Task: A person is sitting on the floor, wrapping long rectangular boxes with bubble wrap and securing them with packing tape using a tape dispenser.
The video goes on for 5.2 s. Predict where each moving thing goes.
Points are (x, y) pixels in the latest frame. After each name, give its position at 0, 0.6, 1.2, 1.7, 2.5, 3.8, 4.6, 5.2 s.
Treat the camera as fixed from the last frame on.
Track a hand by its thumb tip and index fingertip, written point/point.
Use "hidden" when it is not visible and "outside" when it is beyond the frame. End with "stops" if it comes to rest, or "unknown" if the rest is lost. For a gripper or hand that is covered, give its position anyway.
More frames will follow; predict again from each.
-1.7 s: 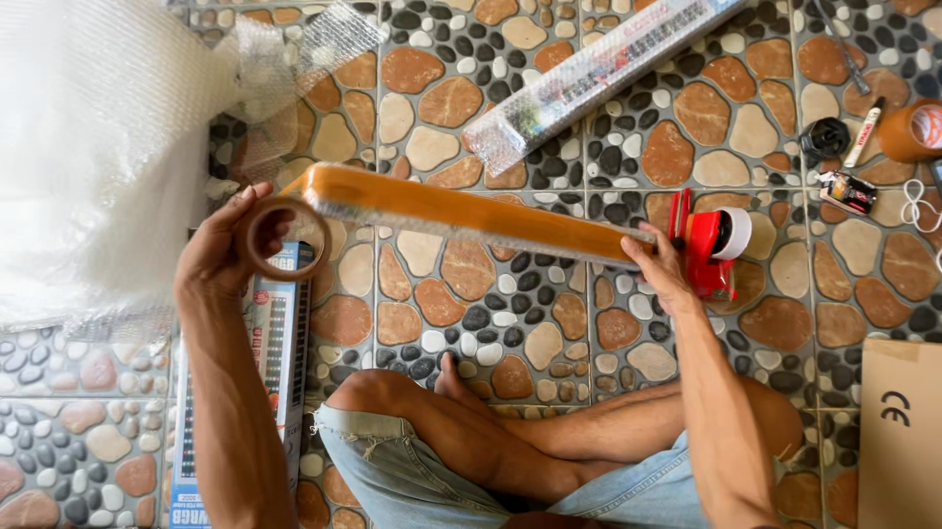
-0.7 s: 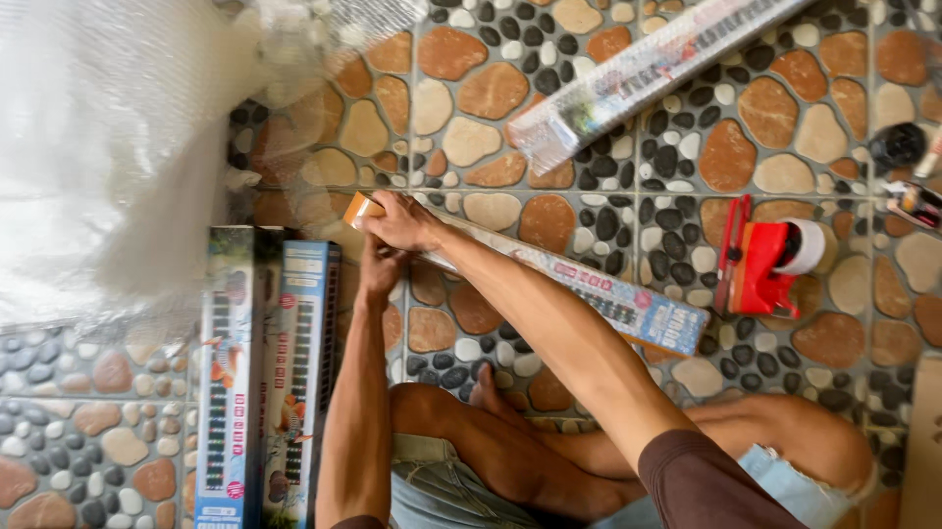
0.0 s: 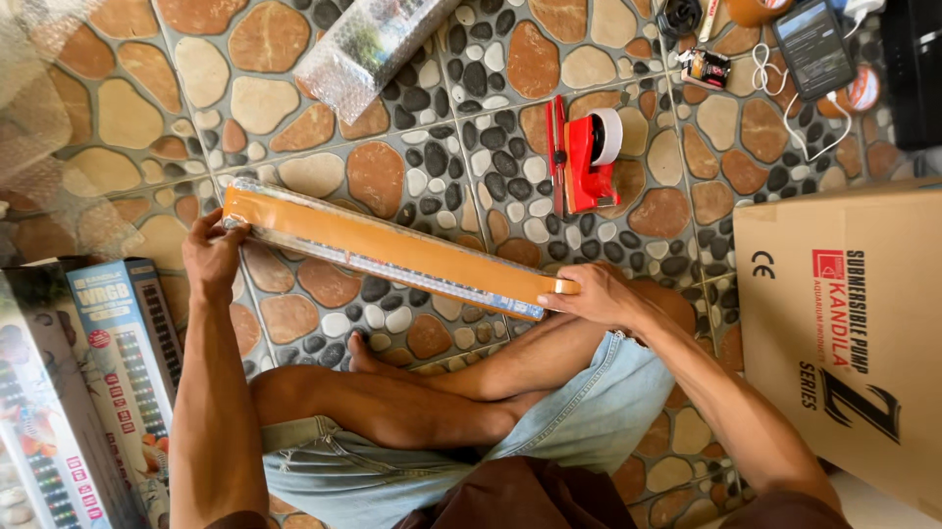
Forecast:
long bubble-wrapped box: (390, 253) (358, 240) (329, 241) (281, 191) (285, 195) (264, 184) (133, 191) (133, 191)
long bubble-wrapped box: (375, 47) (375, 47) (375, 47) (375, 47) (375, 47) (375, 47) outside (366, 93)
brown packing tape roll: (564, 288) (526, 266) (514, 265) (484, 266) (493, 292) (362, 307) (355, 298) (355, 298)
red utility knife: (556, 153) (556, 153) (556, 153) (556, 153) (530, 164) (536, 247) stops
left hand: (259, 222)/(224, 201) (213, 244)/(195, 173) (288, 247)/(279, 206) (375, 255)/(379, 207) (462, 263)/(474, 295) (396, 316)/(395, 284) (430, 234)/(355, 201) (340, 104)/(308, 70)
right hand: (547, 310)/(569, 305) (510, 290)/(536, 280) (488, 287)/(518, 281) (461, 287)/(489, 291) (521, 173)/(551, 143) (395, 266)/(426, 246) (364, 98)/outside (403, 59)/(463, 9)

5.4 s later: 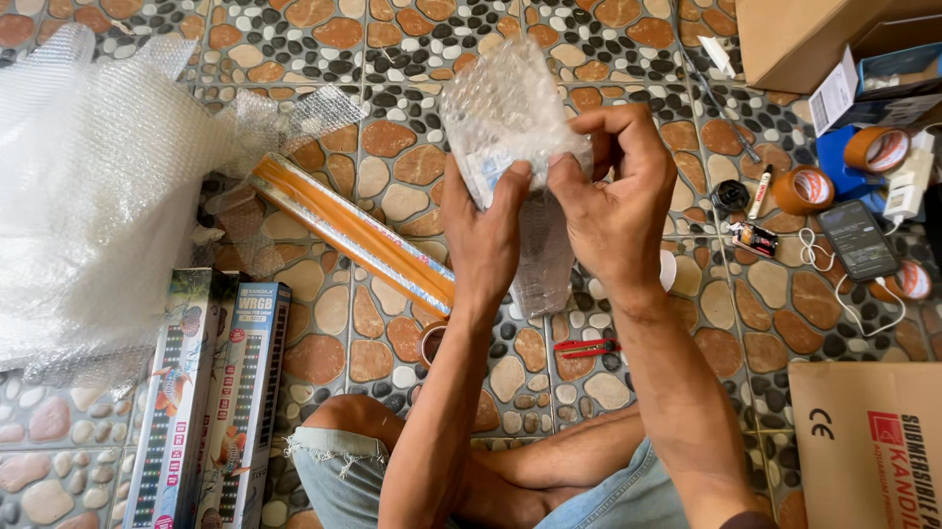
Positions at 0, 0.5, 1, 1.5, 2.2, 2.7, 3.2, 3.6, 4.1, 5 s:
long bubble-wrapped box: (356, 238) (356, 238) (356, 238) (356, 238) (346, 209) (504, 163) (540, 178) stops
long bubble-wrapped box: (523, 184) (555, 188) (498, 211) (416, 241) (412, 310) (451, 276) (488, 295) (497, 308) (511, 318) (528, 318)
brown packing tape roll: (436, 344) (436, 344) (436, 344) (440, 360) (502, 409) (502, 409) (502, 409) (482, 347) (438, 354) (451, 360)
left hand: (526, 172)/(504, 163) (525, 140)/(524, 98) (476, 153)/(446, 119) (299, 237)/(278, 229) (284, 342)/(262, 343) (337, 288)/(328, 291) (371, 295)/(365, 303) (429, 344)/(371, 316) (415, 353)/(389, 324) (424, 356)/(406, 322)

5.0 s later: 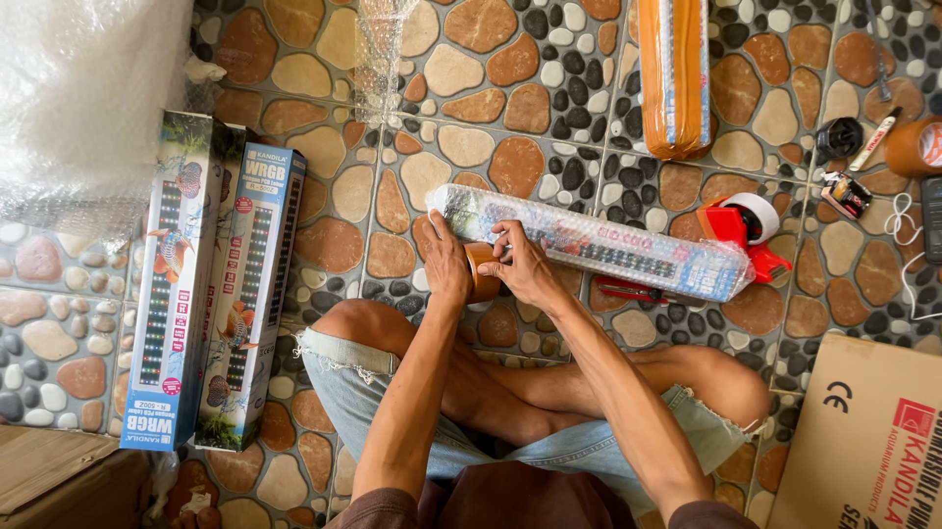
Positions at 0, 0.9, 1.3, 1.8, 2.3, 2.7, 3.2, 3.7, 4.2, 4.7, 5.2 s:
long bubble-wrapped box: (592, 244) (593, 241) (588, 236) (577, 234) (551, 233) (615, 224) (601, 240) (604, 253) (496, 223) (513, 223) (517, 219)
brown packing tape roll: (483, 270) (482, 268) (497, 266) (488, 212) (469, 207) (480, 216) (484, 203) (489, 207) (606, 230) (695, 248) (682, 268)
left hand: (449, 257)/(433, 217) (451, 252)/(434, 214) (490, 267)/(438, 211) (491, 223)/(438, 204) (483, 222)/(452, 209) (485, 217)/(454, 204) (480, 224)/(444, 195) (454, 238)/(475, 177) (359, 216)/(381, 165) (376, 225)/(392, 158) (626, 295)/(655, 222)
right hand: (479, 275)/(495, 240) (508, 300)/(506, 302) (552, 288)/(551, 280) (462, 173)/(460, 166) (417, 209)/(409, 200) (436, 202)/(431, 159) (463, 204)/(484, 209) (469, 216)/(494, 220) (581, 248)/(589, 242) (654, 257)/(685, 270) (717, 250)/(714, 251)

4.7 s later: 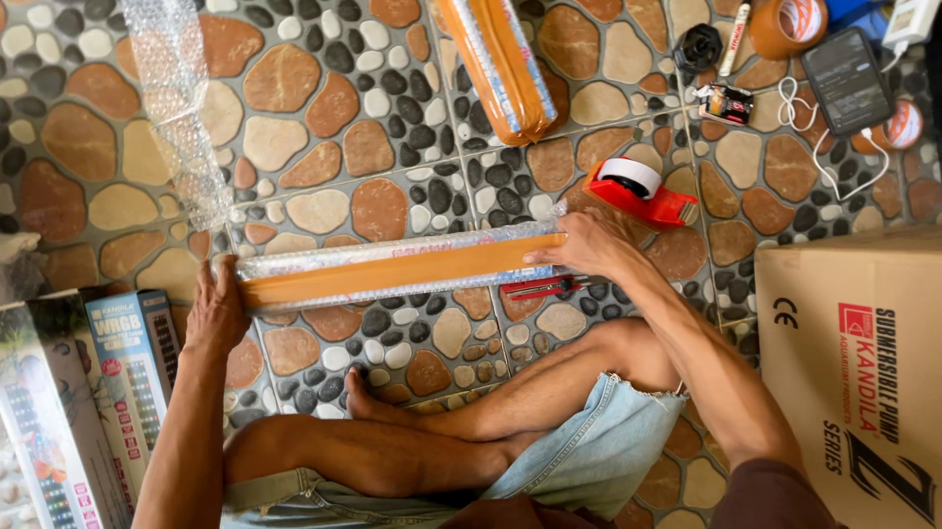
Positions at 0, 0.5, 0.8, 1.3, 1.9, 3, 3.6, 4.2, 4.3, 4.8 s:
long bubble-wrapped box: (400, 266) (390, 272) (389, 268) (402, 273) (379, 262) (351, 285) (350, 287) (350, 294) (349, 288) (349, 297)
brown packing tape roll: (567, 242) (562, 267) (500, 241) (445, 271) (473, 269) hidden (479, 285) (554, 243) (555, 230) (555, 235)
left hand: (253, 331)/(238, 260) (534, 300)/(527, 222) (525, 291)/(518, 232) (405, 266)/(397, 227) (542, 235)/(532, 228) (519, 240)/(519, 228) (510, 249)/(528, 237) (513, 237)/(527, 239) (516, 231)/(524, 238) (522, 286)/(516, 237)
right hand: (528, 269)/(570, 264) (587, 239)/(591, 236) (485, 232)/(508, 246) (450, 271)/(464, 256) (542, 256)/(550, 272) (518, 240)/(518, 229) (485, 289)/(474, 274) (562, 244)/(572, 233) (567, 238)/(571, 226) (578, 244)/(566, 220)

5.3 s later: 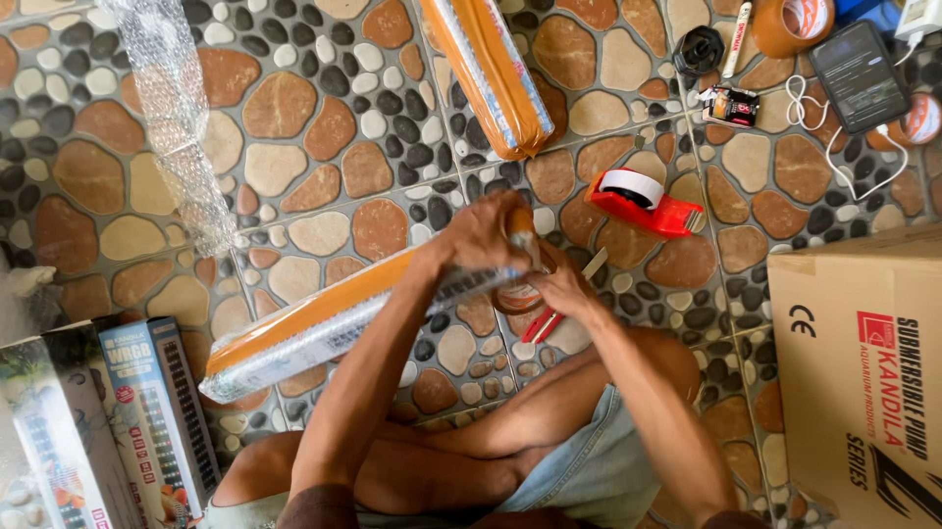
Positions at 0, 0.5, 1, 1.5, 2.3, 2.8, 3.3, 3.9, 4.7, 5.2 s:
long bubble-wrapped box: (368, 309) (335, 271) (342, 278) (431, 270) (398, 279) (398, 279) (398, 279) (397, 281) (406, 273) (406, 273)
brown packing tape roll: (518, 291) (504, 284) (494, 260) (272, 306) (196, 351) (205, 336) (143, 320) (198, 336) (225, 388) (182, 343)
red utility knife: (553, 313) (553, 313) (553, 313) (553, 313) (557, 300) (247, 346) (276, 386) stops
left hand: (533, 281)/(532, 213) (511, 275)/(501, 246) (503, 268)/(488, 259) (316, 304)/(280, 307) (237, 315)/(194, 324) (235, 324)/(233, 315) (137, 315)/(125, 319) (201, 312)/(179, 315) (213, 427)/(250, 376) (215, 342)/(182, 335)
right hand: (528, 300)/(522, 262) (540, 266)/(490, 295) (488, 300)/(495, 228) (565, 278)/(570, 207) (538, 302)/(581, 298) (268, 413)/(243, 362) (493, 293)/(499, 273) (541, 238)/(559, 225) (488, 272)/(488, 270) (605, 218)/(609, 224)

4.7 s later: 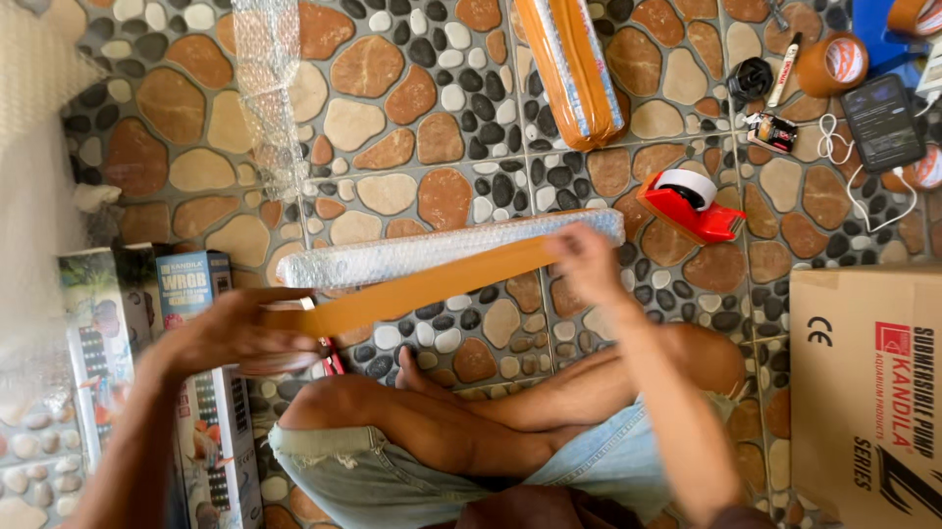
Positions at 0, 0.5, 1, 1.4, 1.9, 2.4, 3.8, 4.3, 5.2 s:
long bubble-wrapped box: (449, 250) (449, 250) (449, 250) (471, 245) (488, 267) (460, 278) (403, 260) (428, 252) (441, 278)
brown packing tape roll: (287, 331) (232, 288) (233, 288) (260, 303) (274, 285) (238, 253) (530, 283) (604, 263) (648, 289)
red utility knife: (327, 353) (327, 353) (327, 353) (327, 353) (327, 353) (327, 353) (327, 353) (327, 353) (487, 299)
left hand: (289, 358)/(319, 319) (270, 290)/(235, 280) (293, 278)/(291, 267) (263, 266)/(263, 246) (236, 280)/(260, 272) (313, 267)/(265, 259) (285, 276)/(294, 238) (274, 270)/(268, 229) (520, 326)/(494, 278)
right hand: (549, 254)/(549, 252) (653, 223)/(654, 230) (639, 238)/(650, 222) (614, 239)/(625, 233) (644, 237)/(640, 239) (579, 255)/(604, 242) (511, 309)/(530, 289) (581, 273)/(610, 272) (500, 355)/(501, 333)

